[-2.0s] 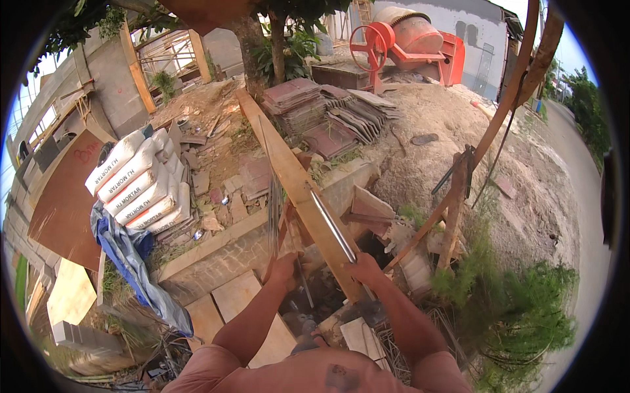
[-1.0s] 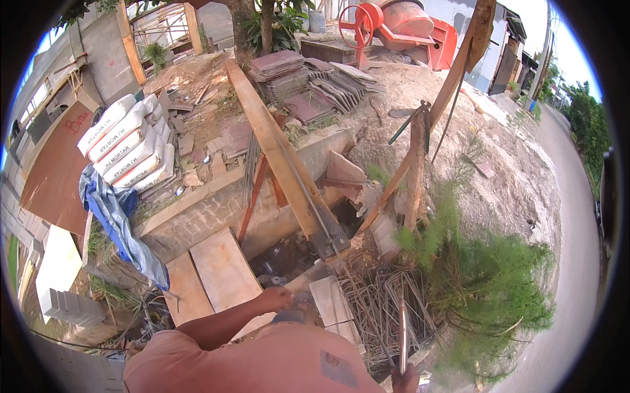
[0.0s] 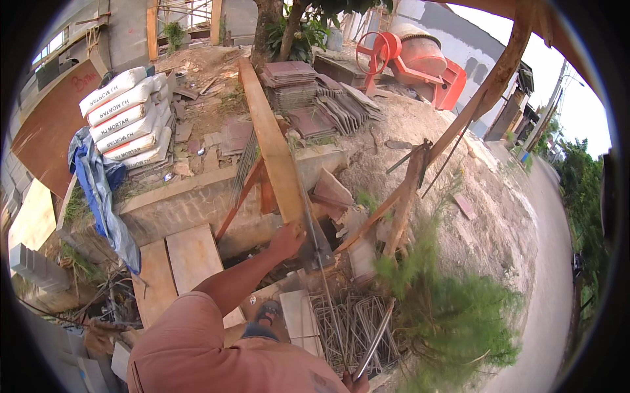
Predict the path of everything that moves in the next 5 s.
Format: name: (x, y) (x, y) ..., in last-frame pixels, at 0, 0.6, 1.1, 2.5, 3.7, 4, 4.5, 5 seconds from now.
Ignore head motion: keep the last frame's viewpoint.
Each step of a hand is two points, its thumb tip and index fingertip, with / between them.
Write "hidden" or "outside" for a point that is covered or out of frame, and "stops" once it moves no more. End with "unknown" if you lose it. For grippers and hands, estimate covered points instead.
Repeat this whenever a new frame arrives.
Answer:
steel rebar bending wrench: (376, 340) (376, 350) (373, 329) (373, 287) (389, 280) (389, 274) (378, 262) (377, 251)
thin steel rebar rod: (318, 253) (318, 257) (321, 271) (318, 262) (330, 261) (329, 257) (321, 251) (318, 243)
left hand: (306, 236)/(301, 225) (315, 214)/(306, 198) (312, 212)/(305, 198) (311, 214)/(309, 198) (348, 296)/(350, 308) (345, 296)/(343, 308) (345, 321)/(345, 327) outside
right hand: (349, 374)/(357, 370) (347, 384)/(353, 382) (369, 360)/(375, 363) (398, 283)/(398, 281) (413, 278)/(415, 276) (411, 273)/(414, 273) (400, 265)/(403, 264) (401, 258)/(405, 257)

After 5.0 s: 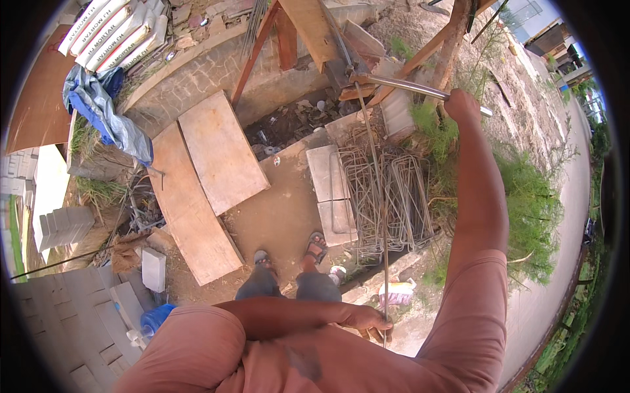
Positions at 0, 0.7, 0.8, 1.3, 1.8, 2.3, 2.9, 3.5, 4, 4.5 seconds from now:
steel rebar bending wrench: (421, 89) (429, 121) (408, 127) (395, 137) (399, 146) (352, 150) (399, 150) (435, 7) (409, 150) (422, 156)
thin steel rebar rod: (350, 67) (350, 74) (341, 66) (353, 72) (367, 80) (368, 86) (385, 44) outside (356, 53) (373, 79)
left hand: (393, 326)/(389, 338) (234, 264)/(229, 271) (197, 235)/(194, 238) (182, 230)/(175, 236) (167, 206)/(160, 207) (160, 109)/(154, 110) (193, 102)/(182, 106) (146, 103)/(144, 118) (172, 113)/(167, 121) (215, 97)/(208, 102)
right hand: (451, 101)/(454, 103) (440, 141)/(447, 141) (418, 149)/(430, 154) (403, 168)/(418, 176) (412, 198)/(417, 203) (336, 200)/(344, 215) (366, 187)/(371, 198) (392, 99)/(400, 112) (364, 188)/(366, 193) (379, 185)/(384, 197)

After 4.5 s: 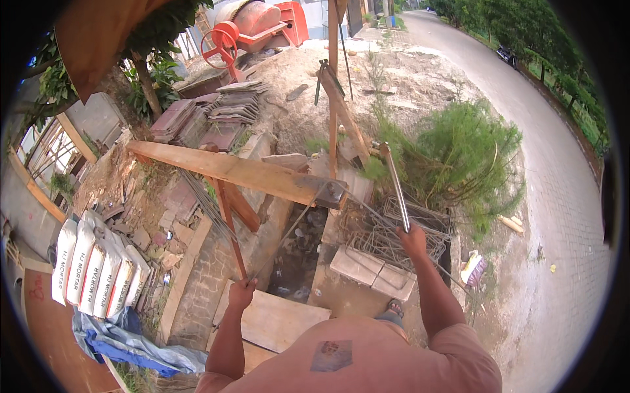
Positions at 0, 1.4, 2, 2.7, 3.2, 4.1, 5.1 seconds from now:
steel rebar bending wrench: (399, 192) (392, 181) (396, 132) (372, 180) (369, 186) (373, 191) (396, 190)
thin steel rebar rod: (338, 185) (339, 181) (324, 149) (316, 192) (314, 189) (314, 188) (324, 202)
left hand: (256, 281)/(251, 288) (266, 282)/(263, 293) (281, 290)/(285, 304) (264, 306)/(264, 321) (237, 284)/(235, 300) (242, 273)/(240, 287) (242, 280)/(240, 293)
right hand: (398, 229)/(406, 232) (402, 215)/(414, 215) (407, 172)/(414, 172) (386, 212)/(396, 212) (384, 222)/(392, 223) (382, 220)/(392, 222) (411, 168)/(412, 165)

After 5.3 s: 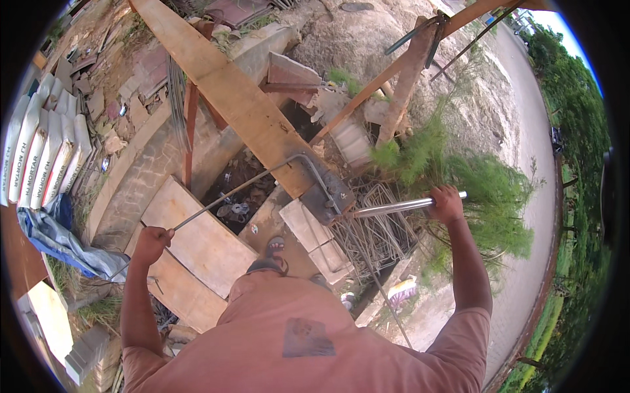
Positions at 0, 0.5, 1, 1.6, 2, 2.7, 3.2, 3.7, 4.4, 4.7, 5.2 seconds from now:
steel rebar bending wrench: (399, 206) (397, 197) (390, 177) (383, 166) (393, 189) (386, 220) (372, 236) (372, 246) (396, 241) (380, 271) (418, 323)
thin steel rebar rod: (313, 168) (313, 166) (307, 155) (314, 167) (320, 181) (316, 167) (317, 163) (318, 174) (339, 163) (454, 152) hidden
left hand: (172, 233)/(166, 245) (172, 229)/(167, 241) (184, 219)/(175, 215) (373, 281)/(374, 295) (325, 283)/(323, 298) (276, 284)/(271, 295) (241, 252)/(233, 256) (240, 251)/(232, 250) (186, 264)/(184, 276) (220, 276)/(218, 282) (372, 354)/(390, 338)
right hand: (429, 196)/(436, 198) (425, 185)/(426, 184) (419, 176)/(420, 174) (413, 169)/(414, 167) (419, 207)/(423, 205) (396, 238)/(410, 237) (382, 272)/(395, 276) (379, 290)/(389, 296) (383, 286)/(389, 293) (324, 302)/(321, 307) (353, 317)/(352, 314)

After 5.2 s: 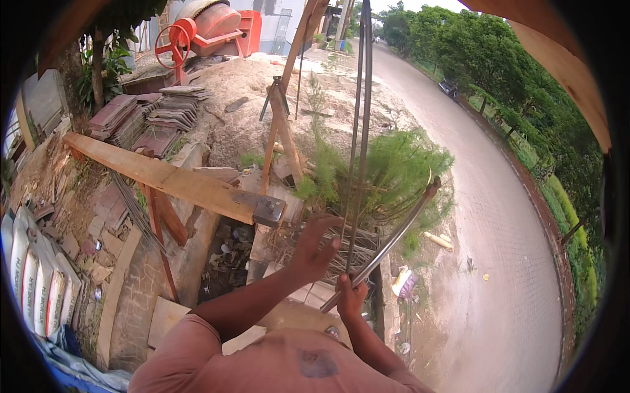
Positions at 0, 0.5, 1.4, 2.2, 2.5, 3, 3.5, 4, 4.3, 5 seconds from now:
steel rebar bending wrench: (389, 244) (384, 268) (277, 217) (289, 193) (296, 205) (289, 197) (294, 196) (347, 223) (339, 208) (331, 206)
thin steel rebar rod: (365, 20) (270, 71) (129, 290) (156, 166) (175, 188) (171, 180) (174, 177) (169, 183) stops
left hand: (338, 239)/(338, 222) (281, 86)/(275, 82) (120, 236)/(136, 257) (147, 174)/(139, 185) (168, 197)/(162, 198) (190, 189)/(173, 181) (189, 189)/(173, 180) (186, 187)/(171, 179) stops
right hand: (342, 275)/(341, 276) (337, 297)/(339, 300) (286, 249)/(290, 240) (305, 224)/(309, 222) (311, 237)/(318, 237) (298, 229)/(304, 230) (307, 227)/(314, 228) (371, 206)/(373, 205) (355, 183)/(355, 182) (340, 182)/(341, 180)

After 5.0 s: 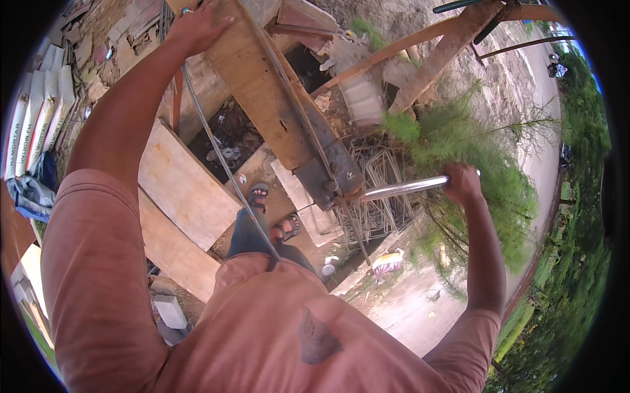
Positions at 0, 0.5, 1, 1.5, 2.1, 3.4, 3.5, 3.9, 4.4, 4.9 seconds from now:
steel rebar bending wrench: (408, 187) (405, 185) (382, 230) (344, 252) (309, 230) (402, 175) (419, 177) (487, 195) (386, 156) (378, 157)
thin steel rebar rod: (202, 12) (199, 2) outside (216, 1) (216, 0) outside outside outside (196, 1) (199, 5)
left hand: (225, 19)/outside (224, 13)/outside (243, 10)/outside (241, 14)/outside (236, 20)/outside outside outside outside (200, 6)/(194, 6) (202, 7)/(197, 5)
right hand: (445, 176)/(448, 176) (447, 188)/(445, 184) (396, 280)/(400, 281) (340, 299)/(345, 308) (296, 263)/(301, 260) (347, 232)/(346, 241) (360, 229)/(356, 241) (404, 224)/(396, 235) (349, 203)/(347, 209) (344, 204)/(343, 215)

